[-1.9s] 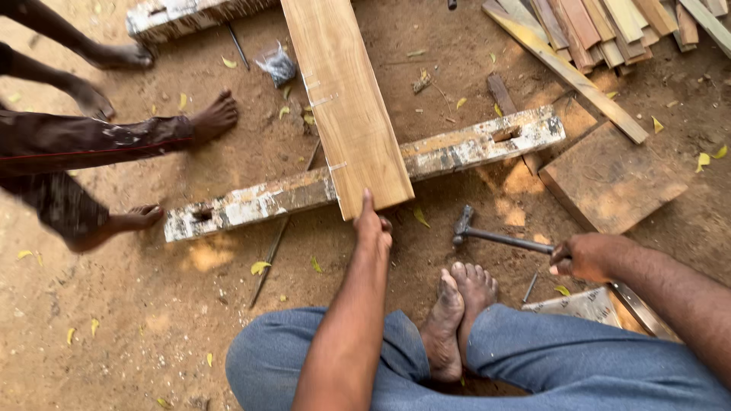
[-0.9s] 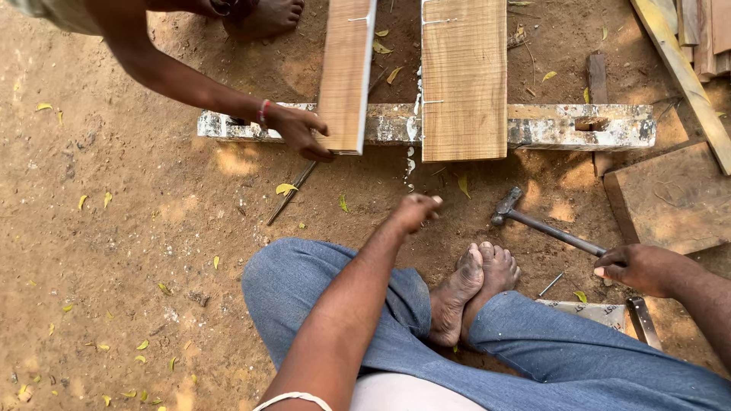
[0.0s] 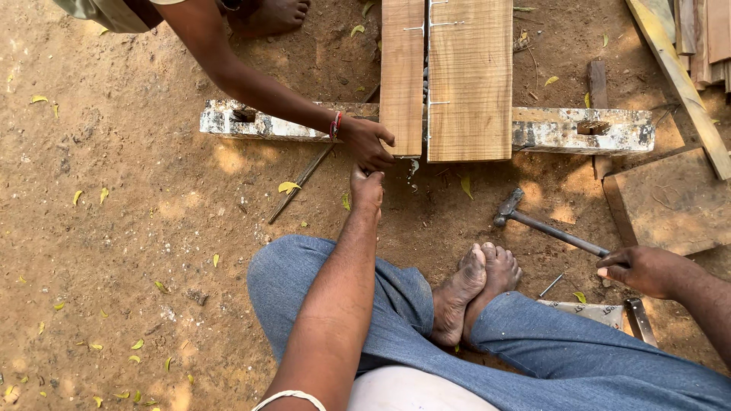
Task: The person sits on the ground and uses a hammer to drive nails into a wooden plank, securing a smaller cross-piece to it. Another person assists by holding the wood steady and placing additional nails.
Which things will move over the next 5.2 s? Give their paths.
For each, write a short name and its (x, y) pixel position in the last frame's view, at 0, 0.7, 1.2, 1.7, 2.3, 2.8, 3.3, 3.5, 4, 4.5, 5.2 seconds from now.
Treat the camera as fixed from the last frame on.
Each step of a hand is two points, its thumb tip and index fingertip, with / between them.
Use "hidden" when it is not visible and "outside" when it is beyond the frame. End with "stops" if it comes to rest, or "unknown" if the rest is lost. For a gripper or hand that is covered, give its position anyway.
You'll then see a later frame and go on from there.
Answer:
metal-handled hammer: (557, 233) (560, 235) (563, 234) (565, 230) (570, 230) (568, 228) (571, 228) (572, 231) (591, 219) (582, 209) (547, 200)
narrow wooden plank: (402, 78) (413, 72) (418, 72) (417, 73) (420, 72) (417, 69) (417, 79) stops
left hand: (381, 173)/(363, 154) (395, 167)/(381, 149) (399, 156)/(383, 139) (399, 154)/(390, 137) (402, 162)/(391, 145) (415, 168)/(400, 140) (406, 167)/(400, 157) (405, 139)/(384, 128) (294, 131)/(319, 135) (271, 135)/(302, 123) (272, 129)/(306, 117)
right hand: (601, 273)/(603, 270) (602, 275)/(609, 272) (608, 275)/(611, 274) (610, 276)/(608, 272) (607, 271)/(609, 270) (612, 268)/(611, 267) (617, 265)/(616, 263) (616, 269)/(617, 267) (640, 257)/(639, 251) (640, 237)/(632, 224) (550, 208)/(568, 179)

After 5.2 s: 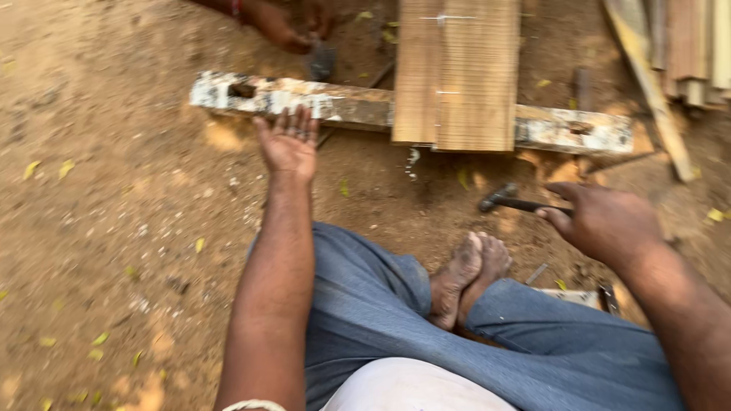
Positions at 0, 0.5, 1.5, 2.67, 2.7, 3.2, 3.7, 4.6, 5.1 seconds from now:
metal-handled hammer: (535, 207) (535, 198) (527, 208) (533, 206) (532, 207) (534, 212) (517, 217) (525, 215) (529, 211)
handful of nails: hidden hidden hidden hidden hidden (312, 139) (344, 158) (366, 182) (361, 170)
left hand: (252, 118)/(289, 108) (255, 114)/(290, 105) (261, 118)/(292, 108) (265, 116)/(296, 104) (265, 116)/(296, 103) (291, 118)/(303, 114) (328, 135)/(346, 129) (359, 167)/(368, 164) (355, 157)/(362, 152)
right hand: (539, 214)/(553, 187) (533, 206)/(549, 178) (541, 218)/(563, 189) (543, 213)/(556, 182) (544, 214)/(556, 182) (548, 220)/(565, 192) (534, 222)/(553, 197) (528, 230)/(548, 201) (533, 229)/(554, 203)

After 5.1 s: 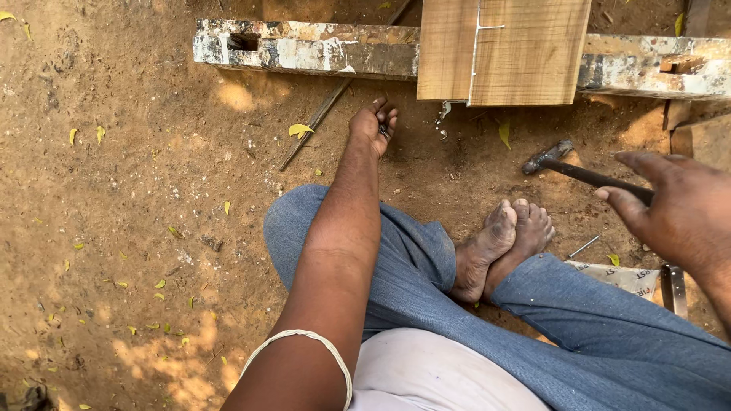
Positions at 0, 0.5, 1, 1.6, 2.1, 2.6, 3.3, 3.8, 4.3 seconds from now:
metal-handled hammer: (594, 178) (591, 176) (593, 176) (586, 174) (591, 178) (587, 180) (560, 233) (526, 229) (526, 229)
handful of nails: (384, 123) (385, 121) hidden hidden hidden (410, 112) (423, 115) hidden hidden
left hand: (376, 109)/(384, 101) (381, 106)/(388, 98) (391, 112)/(384, 118) (388, 127)/(380, 126) (397, 120)/(386, 118) (408, 91)/(411, 95) (412, 86)/(422, 84) (459, 122)/(465, 127) (471, 126)/(475, 134)
right hand: (598, 199)/(630, 162) (595, 195)/(628, 159) (597, 192)/(631, 155) (602, 192)/(644, 156) (605, 196)/(645, 160) (611, 191)/(644, 160) (563, 288)/(559, 241) outside/(302, 387) outside

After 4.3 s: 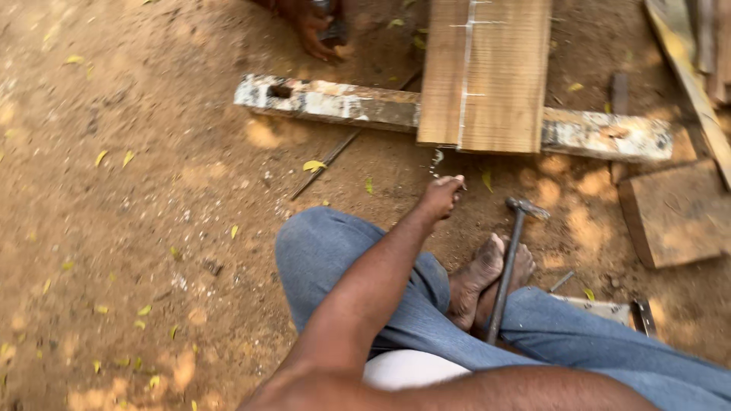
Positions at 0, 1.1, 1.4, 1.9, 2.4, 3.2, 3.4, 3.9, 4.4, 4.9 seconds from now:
metal-handled hammer: (508, 265) (508, 265) (508, 265) (508, 265) (508, 265) (551, 262) (516, 200) (487, 148) (471, 161) (485, 136)
handful of nails: hidden (455, 208) hidden hidden hidden (466, 221) (459, 218) (461, 224) (461, 226) (465, 231)
left hand: (460, 179)/(463, 186) (463, 194)/(470, 200) (474, 215)/(481, 219) (472, 222)/(481, 218) (466, 212)/(479, 208) (464, 211)/(475, 202) (457, 206)/(467, 199) (461, 212)/(472, 206) (461, 216)/(472, 210) (469, 216)/(481, 212)
right hand: outside (612, 291)/(614, 257) (657, 297)/(671, 286) (543, 283)/(561, 286) (535, 263)/(542, 267) (525, 243)/(528, 249) (525, 206)/(508, 202) (502, 187)/(496, 188) (485, 195)/(486, 199) (495, 180)/(491, 178)

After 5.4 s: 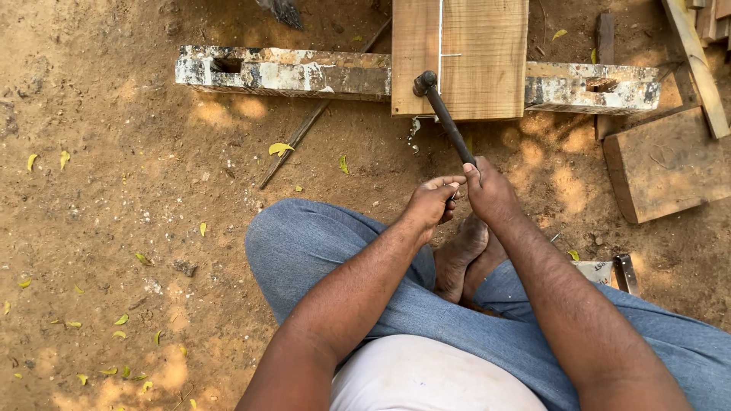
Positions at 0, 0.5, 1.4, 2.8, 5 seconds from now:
metal-handled hammer: (452, 130) (455, 131) (451, 129) (438, 126) (591, 193)
left hand: (456, 186)/(465, 181) (454, 186)/(463, 181) (451, 187)/(459, 180) (442, 183)/(448, 176) (454, 189)/(464, 174)
right hand: (469, 165)/(472, 170) (469, 166)/(472, 175) (468, 165)/(471, 175) (459, 164)/(461, 171) (551, 210)/(546, 204)

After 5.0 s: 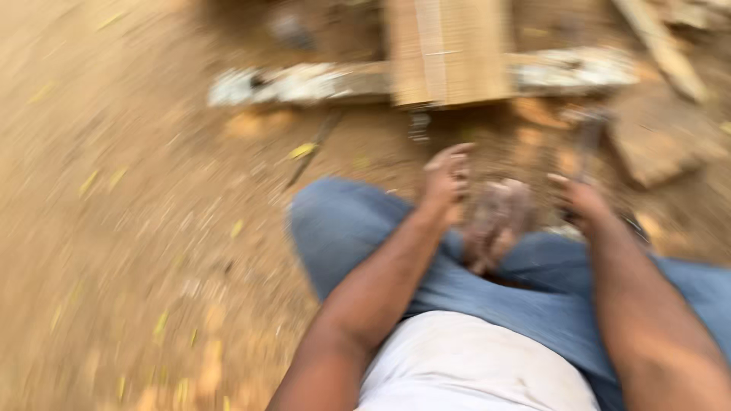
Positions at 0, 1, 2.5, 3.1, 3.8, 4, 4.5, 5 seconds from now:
metal-handled hammer: (585, 166) (525, 156) (495, 200) stops
handful of nails: hidden (451, 180) hidden hidden (426, 132) (433, 140) stops
bundle of thin wood strips: hidden hidden outside (709, 48) (706, 73) (701, 79) (715, 88) (715, 89)
long tan wood strip: hidden hidden hidden (684, 49) (650, 73) (646, 72) (661, 83) (674, 85)
left hand: (459, 158)/(467, 145) (451, 160)/(461, 140) (537, 61)/(552, 48) (488, 79)/(498, 76) (429, 121)/(437, 112) (438, 123)/(446, 115) stops
right hand: (550, 183)/(545, 179) (524, 181)/(523, 192) outside (660, 140)/outside (610, 160)/(656, 135) (612, 155)/(645, 117) (613, 162)/(665, 129) (681, 154)/(692, 143)

